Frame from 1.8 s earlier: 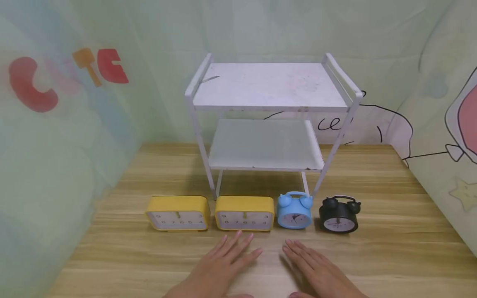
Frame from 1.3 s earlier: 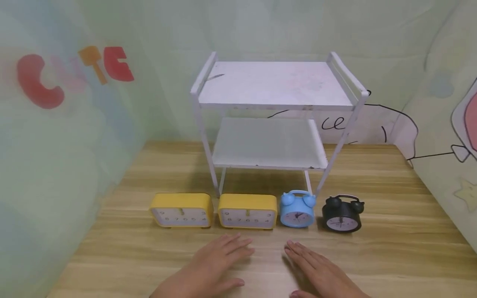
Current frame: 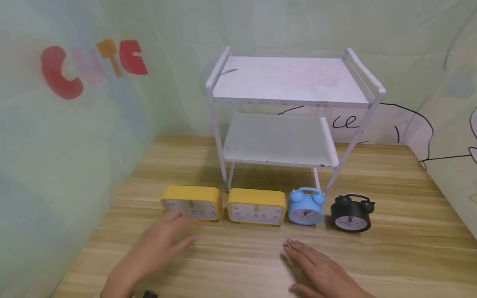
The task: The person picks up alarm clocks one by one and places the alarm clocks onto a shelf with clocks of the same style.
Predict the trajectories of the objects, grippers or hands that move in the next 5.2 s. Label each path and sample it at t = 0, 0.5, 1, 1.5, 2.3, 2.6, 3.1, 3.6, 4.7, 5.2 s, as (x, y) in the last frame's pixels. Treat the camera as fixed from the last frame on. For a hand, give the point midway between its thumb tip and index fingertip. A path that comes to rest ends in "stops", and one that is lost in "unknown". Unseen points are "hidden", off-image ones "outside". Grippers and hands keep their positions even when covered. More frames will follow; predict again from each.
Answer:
yellow rectangular alarm clock: (192, 203) (192, 203) (192, 203) (192, 203) (191, 203) (187, 205) (194, 206) (192, 206) (248, 215) (262, 213)
left hand: (190, 229) (159, 194) (160, 189) (164, 190) (163, 192) (158, 194) (163, 193) (161, 192) (213, 196) (226, 192)
right hand: (277, 265) (276, 265) (277, 264) (277, 264) (277, 264) (275, 263) (272, 257) (269, 253) (280, 229) (287, 219)

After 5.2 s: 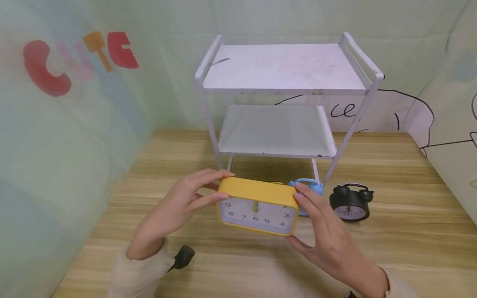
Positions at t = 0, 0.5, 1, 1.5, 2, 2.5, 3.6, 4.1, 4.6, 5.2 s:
yellow rectangular alarm clock: (258, 207) (261, 206) (261, 208) (263, 205) (265, 203) (267, 202) (279, 196) (282, 188) (285, 169) (283, 147)
left hand: (222, 187) (225, 187) (227, 188) (229, 186) (231, 184) (211, 157) (202, 126) stops
right hand: (283, 213) (283, 211) (279, 213) (281, 210) (283, 208) (285, 207) (297, 203) (302, 194) (309, 176) (306, 158)

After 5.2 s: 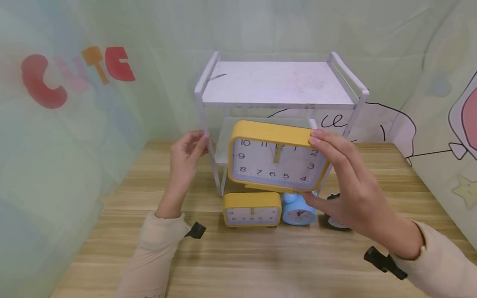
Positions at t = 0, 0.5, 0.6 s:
yellow rectangular alarm clock: (279, 157) (284, 131) (285, 128)
right hand: (301, 168) (306, 146) (307, 143)

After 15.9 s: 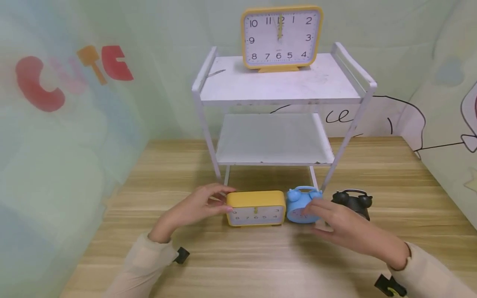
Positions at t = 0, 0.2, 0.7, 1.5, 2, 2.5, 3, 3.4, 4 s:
yellow rectangular alarm clock: (256, 209) (256, 209) (256, 212) (255, 205) (262, 196) (269, 187) stops
left hand: (226, 200) (226, 200) (226, 202) (222, 195) (226, 185) (231, 173) stops
right hand: (294, 223) (291, 226) (294, 227) (295, 234) (298, 236) (298, 235) (304, 211) (300, 191) (286, 190)

